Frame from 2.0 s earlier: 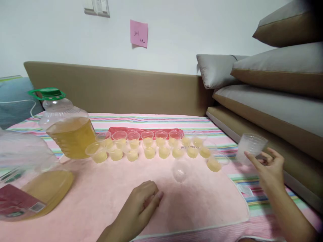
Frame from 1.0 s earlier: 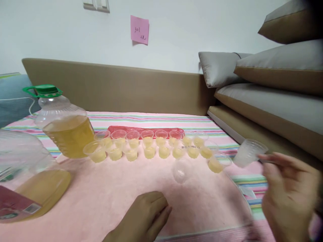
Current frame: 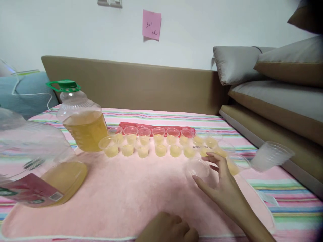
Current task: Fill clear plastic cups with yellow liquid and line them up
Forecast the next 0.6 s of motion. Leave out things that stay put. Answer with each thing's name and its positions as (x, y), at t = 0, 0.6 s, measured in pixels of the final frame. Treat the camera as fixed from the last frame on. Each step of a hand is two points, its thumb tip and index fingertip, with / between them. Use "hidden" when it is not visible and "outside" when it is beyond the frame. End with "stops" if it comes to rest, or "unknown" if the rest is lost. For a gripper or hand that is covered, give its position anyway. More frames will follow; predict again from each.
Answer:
clear plastic cup: (197, 172) (174, 171)
right hand: (197, 173)/(207, 155) (170, 175)/(179, 152)

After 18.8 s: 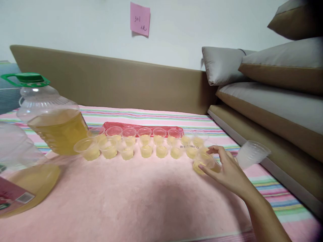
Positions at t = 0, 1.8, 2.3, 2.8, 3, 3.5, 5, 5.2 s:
stack of clear plastic cups: (252, 154) (251, 154) (259, 154) (212, 146) (166, 172) (150, 185) hidden hidden
right hand: (201, 163)/(209, 152) (240, 151)/(266, 153) (246, 152)/(277, 153) (198, 162)/(233, 130) (161, 189)/(180, 155) (157, 199)/(163, 172) unknown

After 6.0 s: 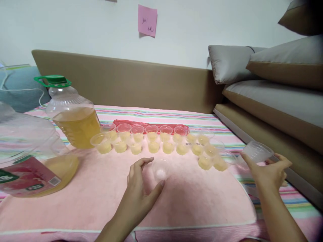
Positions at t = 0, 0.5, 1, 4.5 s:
clear plastic cup: (159, 171) (160, 171) (162, 171) (165, 188)
left hand: (161, 178)/(150, 160) (143, 165)/(142, 178) (140, 166)/(141, 163) unknown
right hand: (239, 154)/(273, 157) (186, 163)/(192, 150) (162, 178)/(171, 160) outside/(125, 213)

